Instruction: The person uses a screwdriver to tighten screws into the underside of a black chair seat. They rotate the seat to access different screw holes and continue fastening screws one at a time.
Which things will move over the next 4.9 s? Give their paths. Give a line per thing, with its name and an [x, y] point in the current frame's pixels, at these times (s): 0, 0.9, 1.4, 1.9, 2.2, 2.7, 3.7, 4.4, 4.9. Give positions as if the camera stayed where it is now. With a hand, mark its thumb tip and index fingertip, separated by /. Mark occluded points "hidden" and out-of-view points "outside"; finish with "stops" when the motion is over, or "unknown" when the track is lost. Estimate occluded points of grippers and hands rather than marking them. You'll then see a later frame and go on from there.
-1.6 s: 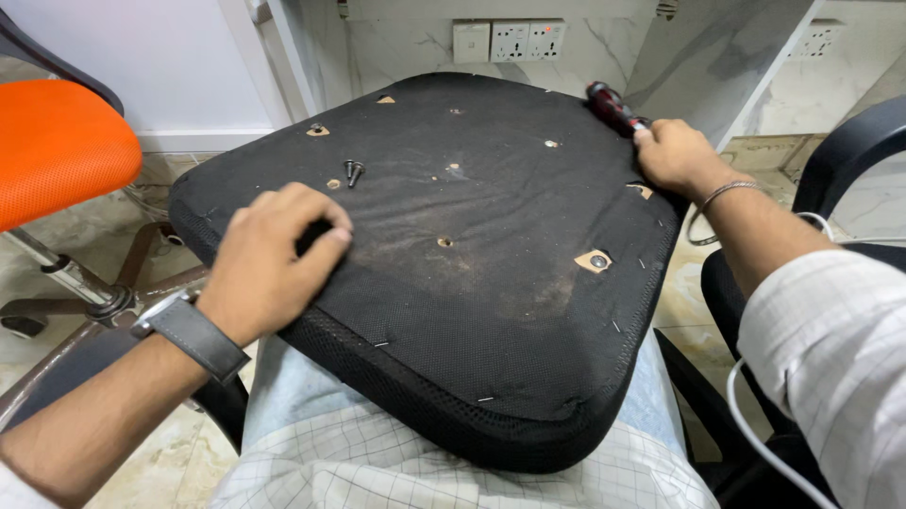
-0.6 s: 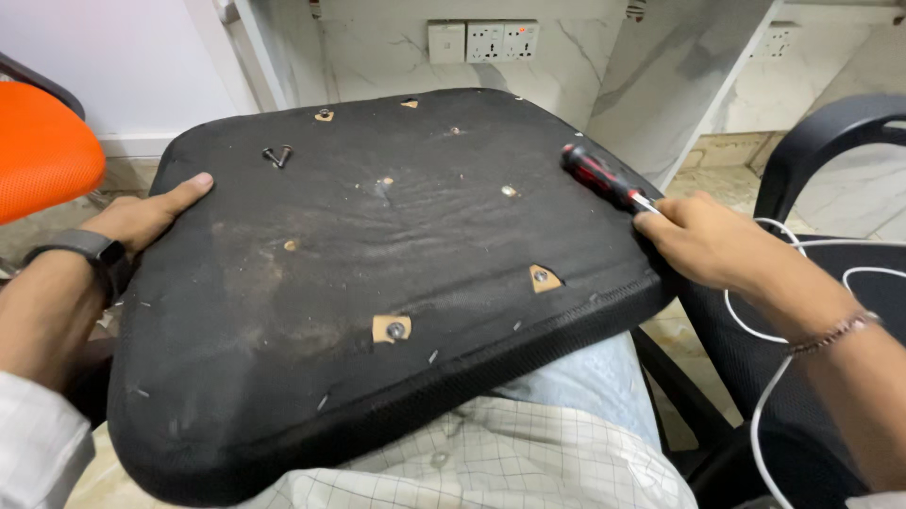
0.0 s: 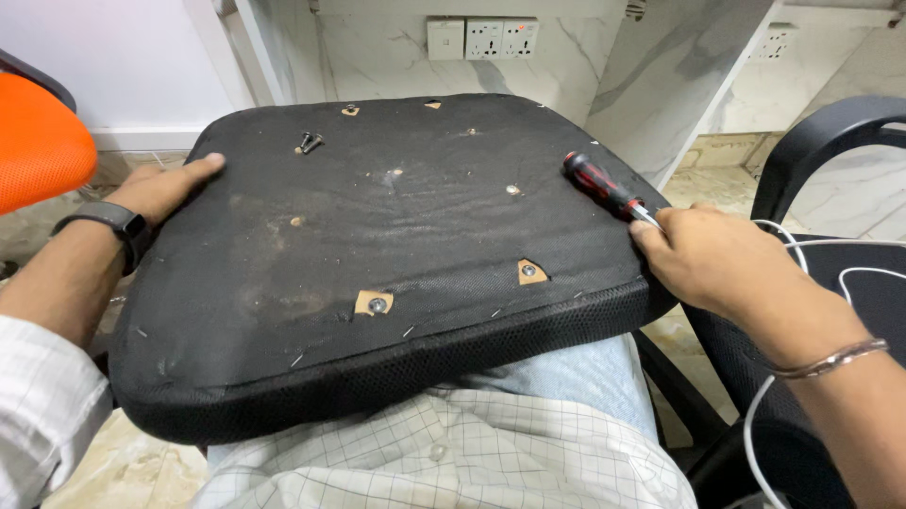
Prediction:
black chair seat: [389, 252] [426, 251] [421, 259] stops
red and black screwdriver: [614, 197] [574, 138] [485, 182] [434, 180] [421, 182] [411, 184] [433, 179] [424, 188] [407, 180]
left hand: [219, 160]/[200, 191] [404, 317]/[407, 303] [395, 321]/[393, 307] [394, 331]/[375, 319] [394, 328]/[392, 313] [396, 330]/[399, 306] [398, 328]/[383, 315] [399, 330]/[376, 310] [403, 334]/[381, 314]
right hand: [642, 229]/[671, 252] [597, 171]/[596, 201] [425, 258]/[425, 267] [397, 256]/[394, 269] [390, 255]/[390, 269] [381, 283]/[390, 274] [394, 265]/[400, 251] [387, 278]/[393, 263] [381, 282]/[396, 283]

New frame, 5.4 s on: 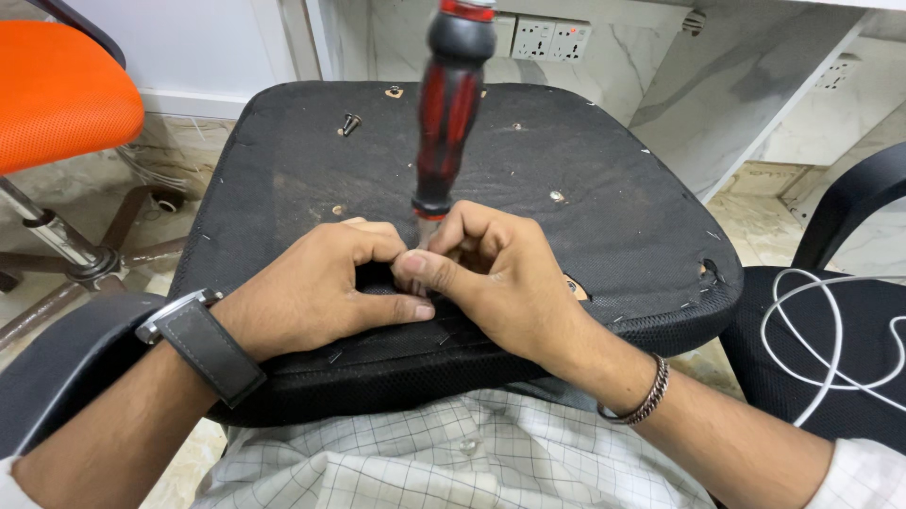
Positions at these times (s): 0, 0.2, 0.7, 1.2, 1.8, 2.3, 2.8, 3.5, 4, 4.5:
red and black screwdriver: [440, 160] [444, 155] [422, 153] [455, 141] [502, 145] [443, 180] [386, 197] [418, 148] [450, 168] [439, 167]
left hand: [423, 317]/[400, 290] [427, 317]/[396, 289] [425, 316]/[399, 290] [426, 319]/[402, 296] [418, 316]/[398, 293] [389, 310]/[403, 300] [399, 303]/[389, 286] [417, 318]/[404, 296] stops
right hand: [413, 261]/[425, 263] [420, 253]/[409, 254] [410, 259]/[413, 260] [436, 231]/[427, 233] [447, 224]/[444, 222] [404, 277]/[400, 249] [388, 295]/[412, 291] [399, 277]/[408, 265] [408, 268]/[415, 263] [406, 268]/[400, 249]

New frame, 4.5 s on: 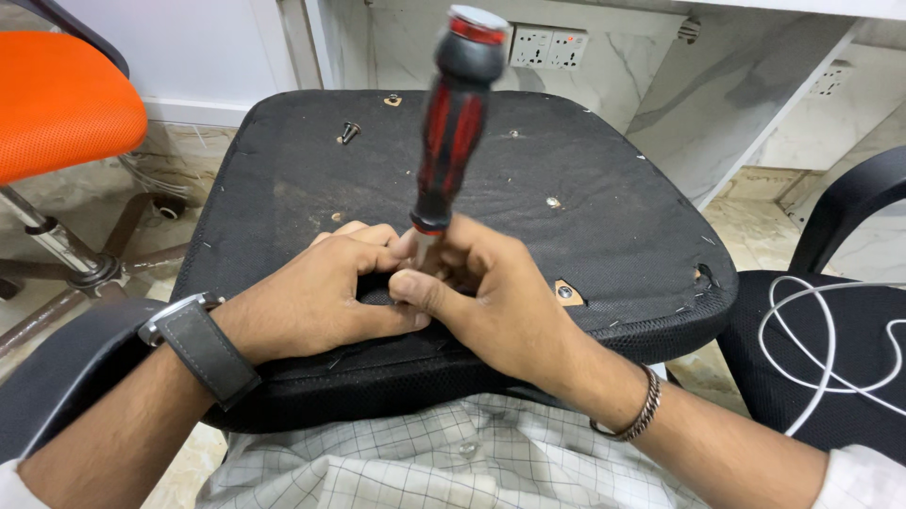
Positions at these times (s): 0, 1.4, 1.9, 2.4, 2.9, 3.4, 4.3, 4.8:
red and black screwdriver: [440, 181] [487, 186] [483, 184] [471, 186] [472, 204] [477, 220] [460, 176] [452, 180]
right hand: [407, 280]/[402, 261] [426, 251]/[414, 266] [426, 250]/[417, 261] [417, 260]/[408, 274] [411, 282]/[428, 263] [408, 282]/[423, 271] [418, 254]/[418, 244] [413, 267]/[418, 250]

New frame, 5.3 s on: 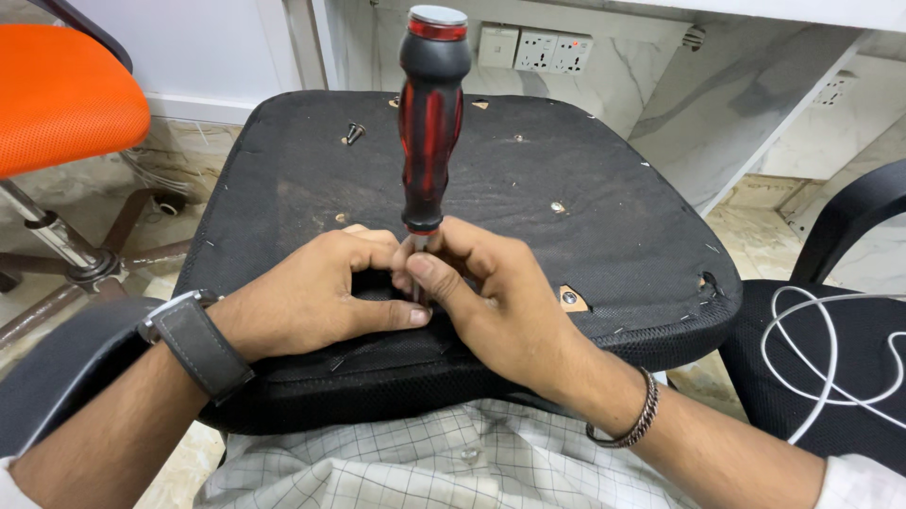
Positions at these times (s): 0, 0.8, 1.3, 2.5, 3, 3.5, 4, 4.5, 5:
red and black screwdriver: [426, 177] [438, 176] [452, 173] [494, 159] [508, 169] [501, 190] [461, 175] [445, 178] [442, 183]
left hand: [421, 323]/[413, 305] [426, 327]/[387, 304] [425, 327]/[402, 302] [429, 311]/[410, 298] [417, 323]/[399, 312] [398, 303]/[399, 303] [407, 317]/[396, 318] stops
right hand: [412, 268]/[403, 271] [421, 269]/[410, 253] [432, 255]/[412, 262] [443, 242]/[436, 248] [443, 241]/[434, 248] [428, 262]/[416, 268] [424, 267]/[415, 271] [413, 268]/[408, 271] [410, 272]/[402, 267]

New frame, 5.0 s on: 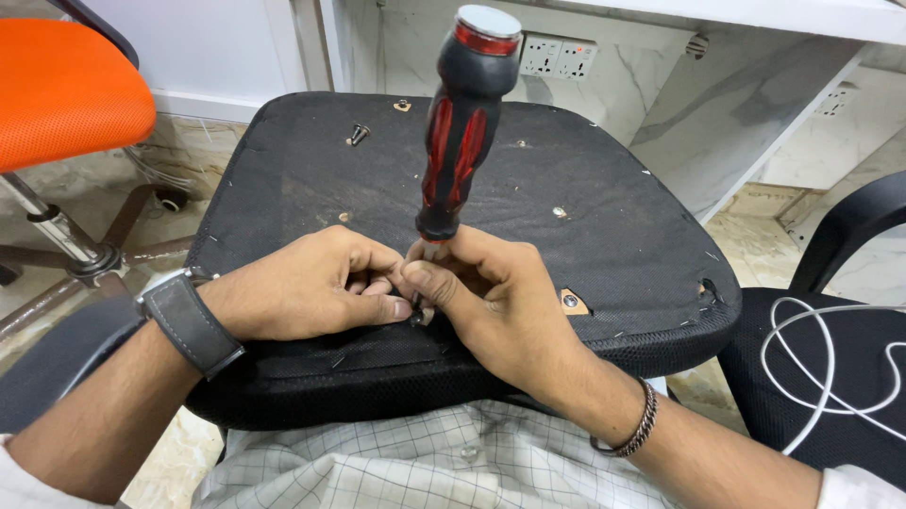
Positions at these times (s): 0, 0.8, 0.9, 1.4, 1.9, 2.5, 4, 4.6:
red and black screwdriver: [447, 184] [424, 197] [411, 204] [427, 187] [435, 199] [415, 201] [420, 199] [457, 197]
left hand: [410, 315]/[398, 315] [413, 312]/[398, 310] [419, 310]/[382, 309] [414, 316]/[422, 313] [416, 331]/[412, 316] [409, 325]/[376, 322] [422, 331]/[407, 321] [428, 326]/[398, 320]
right hand: [415, 272]/[407, 268] [409, 287]/[404, 272] [406, 291]/[415, 281] [421, 286]/[424, 287] [413, 296]/[419, 295] [406, 301]/[429, 307] [409, 298]/[426, 296] [409, 289]/[412, 294]

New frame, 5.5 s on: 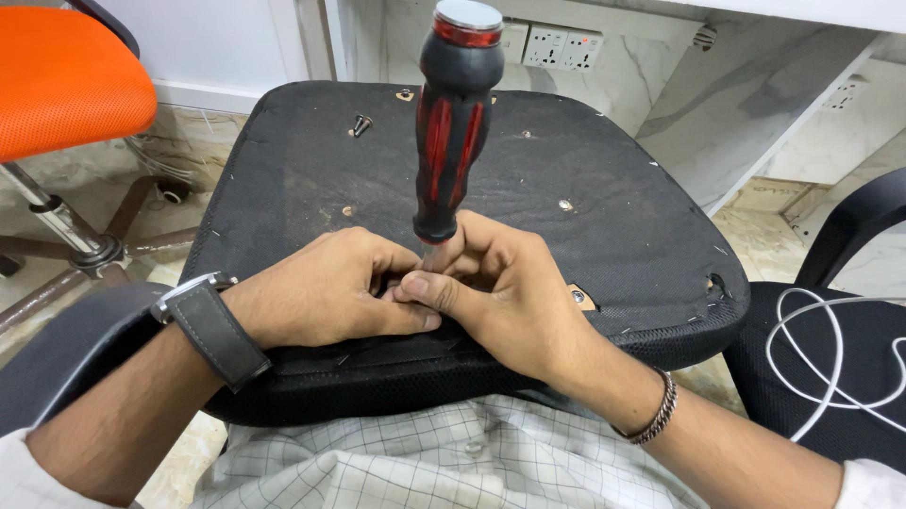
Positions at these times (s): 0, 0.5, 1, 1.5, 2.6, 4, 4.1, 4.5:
red and black screwdriver: [442, 184] [462, 187] [458, 195] [435, 192] [415, 210] [459, 189] [471, 189] [439, 186]
left hand: [439, 325]/[415, 311] [441, 330]/[422, 291] [435, 321]/[424, 291] [444, 330]/[405, 318] [450, 325]/[415, 308] [454, 341]/[416, 326] [449, 339]/[409, 324] [444, 309]/[417, 298]
right hand: [415, 281]/[415, 262] [419, 283]/[410, 283] [416, 292]/[431, 282] [425, 295]/[434, 295] [417, 298]/[423, 288] [432, 277]/[422, 263] [434, 277]/[424, 265] [425, 280]/[431, 279]

